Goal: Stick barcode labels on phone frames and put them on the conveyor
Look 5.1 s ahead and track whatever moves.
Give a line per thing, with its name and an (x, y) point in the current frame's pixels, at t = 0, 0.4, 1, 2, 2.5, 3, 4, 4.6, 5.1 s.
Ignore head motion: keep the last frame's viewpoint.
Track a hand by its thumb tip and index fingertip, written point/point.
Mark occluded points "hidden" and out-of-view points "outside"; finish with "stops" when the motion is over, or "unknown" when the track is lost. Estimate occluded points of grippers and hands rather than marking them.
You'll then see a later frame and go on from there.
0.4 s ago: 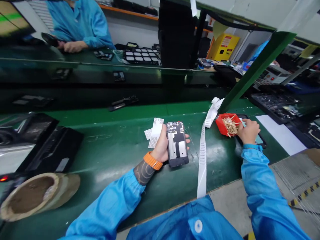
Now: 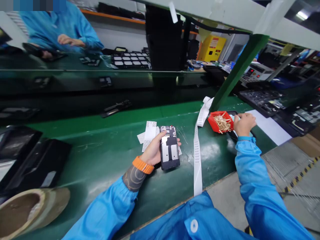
black phone frame with silver plates: (170, 148) (181, 150) (183, 158) (188, 157) (185, 160) (140, 146) (149, 133) (136, 74) (136, 74)
small white barcode label: hidden hidden hidden (197, 155) (199, 158) (153, 161) hidden hidden hidden
left hand: (167, 131)/(177, 136) (176, 136)/(185, 142) (185, 145)/(188, 148) (192, 144)/(193, 152) (190, 142)/(195, 153) (149, 126)/(150, 131) (127, 126)/(142, 123) (138, 91)/(139, 92) (150, 101)/(145, 94)
right hand: (236, 117)/(239, 116) (197, 143)/(196, 133) (196, 159)/(193, 149) (198, 157)/(192, 154) (202, 161)/(200, 162) (150, 157)/(158, 160) (166, 142)/(165, 137) (197, 122)/(196, 121) (194, 125)/(193, 125)

